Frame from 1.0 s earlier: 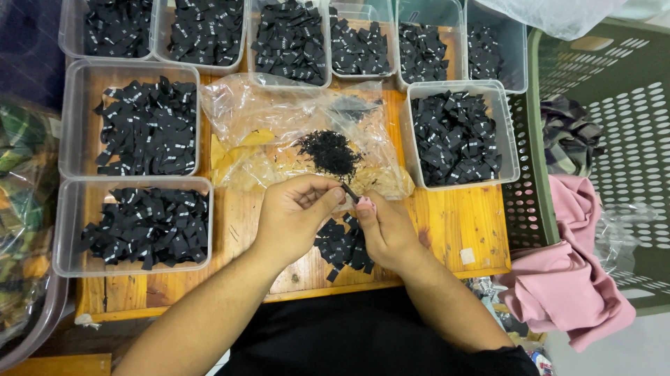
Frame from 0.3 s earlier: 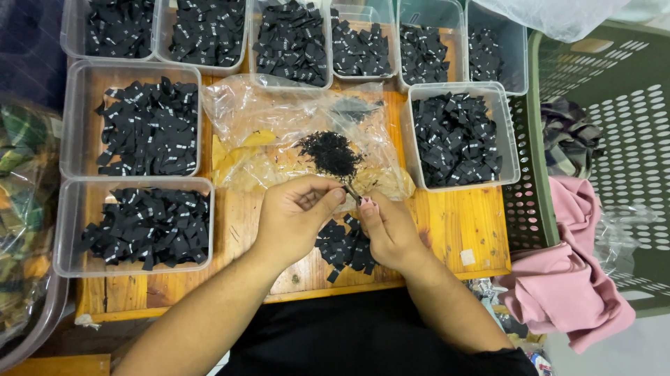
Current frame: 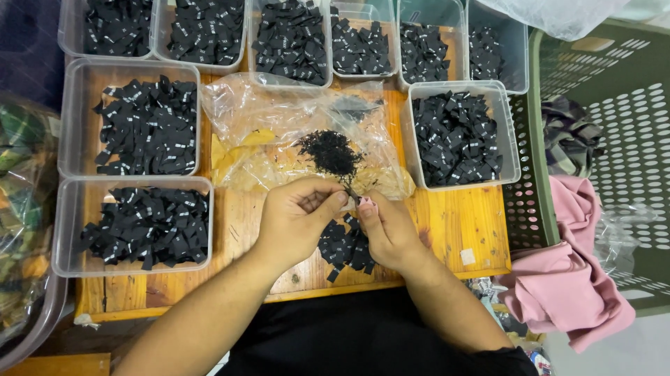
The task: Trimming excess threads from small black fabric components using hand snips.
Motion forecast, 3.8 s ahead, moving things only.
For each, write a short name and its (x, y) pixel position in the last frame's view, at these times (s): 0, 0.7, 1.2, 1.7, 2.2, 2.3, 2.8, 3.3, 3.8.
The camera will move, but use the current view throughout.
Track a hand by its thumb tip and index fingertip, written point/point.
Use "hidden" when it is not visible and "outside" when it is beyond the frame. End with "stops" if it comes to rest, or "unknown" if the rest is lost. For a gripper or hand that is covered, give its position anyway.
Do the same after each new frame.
pink-handled thread snips: (362, 202) (372, 195) (381, 204) (379, 205) (379, 204) (379, 204) (378, 204) (362, 203) (360, 204)
left hand: (345, 195)/(348, 187) (345, 195)/(347, 181) (350, 204)/(351, 193) (348, 207)/(350, 195) (344, 197)/(350, 188) (340, 193)/(349, 184) (336, 193)/(339, 170) (335, 191)/(338, 183) (335, 190)/(337, 182)
right hand: (365, 202)/(362, 222) (379, 195)/(364, 216) (392, 208)/(360, 199) (387, 210)/(359, 202) (389, 209)/(361, 201) (389, 208)/(360, 200) (386, 208)/(358, 201) (365, 208)/(358, 212) (362, 210)/(358, 211)

